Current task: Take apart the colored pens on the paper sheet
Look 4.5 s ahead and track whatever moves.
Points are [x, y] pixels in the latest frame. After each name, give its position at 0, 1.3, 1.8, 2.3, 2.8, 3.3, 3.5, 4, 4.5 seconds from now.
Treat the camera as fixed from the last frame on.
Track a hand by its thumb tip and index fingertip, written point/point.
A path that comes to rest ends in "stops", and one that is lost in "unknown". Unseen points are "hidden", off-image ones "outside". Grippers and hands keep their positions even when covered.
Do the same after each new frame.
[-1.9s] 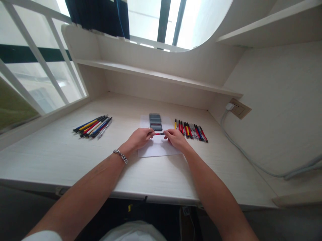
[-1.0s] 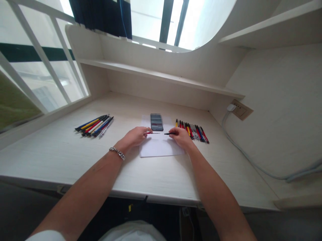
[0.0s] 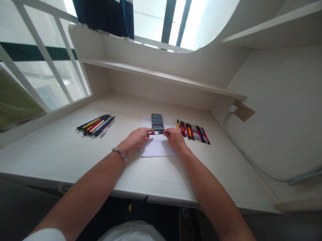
red click pen (barrel): hidden [148, 130] [149, 130] [157, 136] [155, 133] [155, 132] [156, 132] [159, 133] [160, 140]
thin ink refill: [157, 133] [167, 134] [163, 137] stops
right hand: [166, 133]/[162, 135] [172, 134]/[169, 135] [169, 132]/[166, 134] [160, 134]/[158, 137] [162, 138]/[160, 136] [161, 139]/[160, 137] [162, 135]/[161, 134] [166, 134]/[163, 134] [168, 140]/[165, 139]

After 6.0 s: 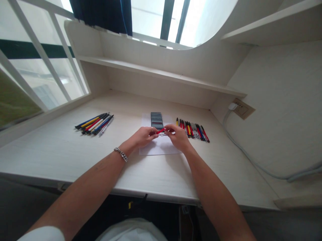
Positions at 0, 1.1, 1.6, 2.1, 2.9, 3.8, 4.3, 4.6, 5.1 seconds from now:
red click pen (barrel): [159, 131] [157, 130] [160, 131] [159, 131] [155, 126] [154, 128] [156, 133] [155, 129] [154, 129]
thin ink refill: [162, 135] [162, 135] [162, 135] [162, 135] [165, 132] [168, 127] [165, 131] [164, 125] [164, 125]
left hand: [158, 136]/[159, 136] [156, 134]/[157, 133] [157, 135]/[158, 134] [157, 135]/[159, 134] [155, 131]/[156, 129] [153, 132]/[155, 130] [154, 135]/[157, 134] [154, 133]/[155, 131] [153, 133]/[155, 132]
right hand: [165, 132]/[163, 129] [167, 131]/[165, 132] [164, 128]/[165, 128] [163, 131]/[162, 128] [171, 132]/[169, 133] [177, 128]/[172, 128] [167, 131]/[164, 130] [171, 122]/[168, 127] [166, 133]/[165, 134]

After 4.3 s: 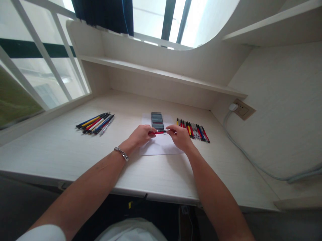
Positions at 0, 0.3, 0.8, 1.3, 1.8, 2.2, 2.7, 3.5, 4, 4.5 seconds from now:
black pen grip section: [163, 131] [163, 131] [163, 131] [163, 131] [163, 131] [163, 131] [163, 130] [174, 128] [173, 128] [168, 130]
right hand: [167, 131]/[165, 130] [172, 123]/[169, 127] [167, 133]/[166, 134] [176, 127]/[173, 126] [175, 127]/[171, 128] [168, 131]/[165, 129] [165, 132]/[164, 131] [178, 129]/[174, 128] [177, 129]/[173, 128] [172, 131]/[168, 131]

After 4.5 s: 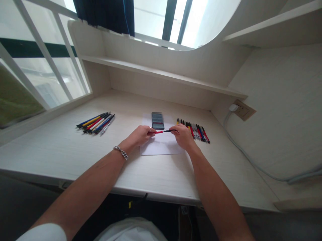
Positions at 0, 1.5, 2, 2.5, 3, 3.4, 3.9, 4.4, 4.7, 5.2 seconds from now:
red click pen (barrel): [156, 133] [160, 133] [160, 134] [164, 128] [188, 127] [188, 127] [185, 129] [163, 131] [160, 133] [161, 133]
black pen grip section: [169, 131] [168, 134] [167, 135] [173, 137] [181, 138] [181, 138] [179, 138] [153, 134] [150, 136] [150, 136]
white paper sheet: [162, 141] [162, 141] [162, 141] [162, 141] [162, 141] [162, 141] [161, 141] [155, 143] [153, 146] [154, 146]
left hand: [154, 135]/[158, 134] [157, 135]/[157, 134] [156, 134]/[158, 133] [161, 133]/[158, 124] [159, 134]/[157, 131] [150, 130]/[154, 129] [143, 136]/[149, 128] [145, 142]/[151, 131] stops
right hand: [172, 131]/[169, 131] [166, 132]/[165, 135] [167, 133]/[167, 138] [163, 132]/[161, 131] [197, 111]/[188, 127] [199, 112]/[188, 125] [190, 113]/[181, 125] [163, 123]/[157, 132] [151, 134]/[152, 135] [151, 133]/[153, 135]

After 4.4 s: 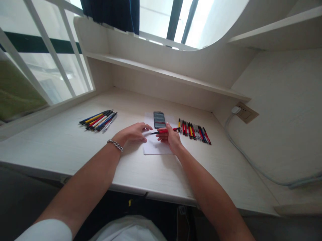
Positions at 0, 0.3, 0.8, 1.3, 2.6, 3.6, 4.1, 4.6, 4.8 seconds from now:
red click pen (barrel): [165, 131] [162, 133] [163, 133] [170, 130] [192, 122] [209, 135] [210, 137] stops
black pen grip section: [154, 133] [151, 135] [152, 135] [157, 131] [186, 113] hidden hidden hidden hidden
clear pen (barrel): [110, 123] [110, 123] [110, 123] [110, 123] [110, 123] [110, 123] [115, 122] [120, 120] [137, 119]
white paper sheet: [157, 143] [155, 145] [156, 145] [165, 141] stops
left hand: [146, 141]/[152, 130] [146, 140]/[152, 131] [146, 140]/[153, 131] [157, 136]/[158, 132] [153, 127]/[153, 125] [142, 126]/[142, 125] [111, 124]/[107, 125] [117, 125]/[114, 129] [133, 125]/[131, 127]
right hand: [165, 123]/[159, 131] [152, 133]/[154, 135] [153, 132]/[154, 134] [160, 126]/[160, 131] [193, 125]/[191, 125] [211, 131]/[211, 130] [170, 130]/[168, 131] stops

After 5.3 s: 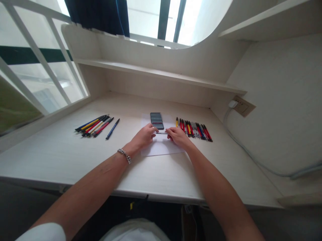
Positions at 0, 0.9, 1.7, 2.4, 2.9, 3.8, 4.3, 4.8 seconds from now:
clear pen (barrel): [159, 132] [158, 134] [157, 133] [158, 133] [154, 131] stops
left hand: [155, 135]/[159, 134] [155, 135]/[156, 135] [155, 135]/[156, 135] [155, 135]/[156, 135] [150, 134]/[156, 131] [150, 135]/[155, 133] [148, 134]/[153, 131] [151, 135]/[156, 134]
right hand: [166, 130]/[167, 138] [163, 130]/[163, 133] [163, 135]/[163, 134] [163, 132]/[163, 136] [169, 132]/[168, 129] [164, 133]/[162, 131] [166, 135]/[164, 135] [163, 132]/[161, 131]

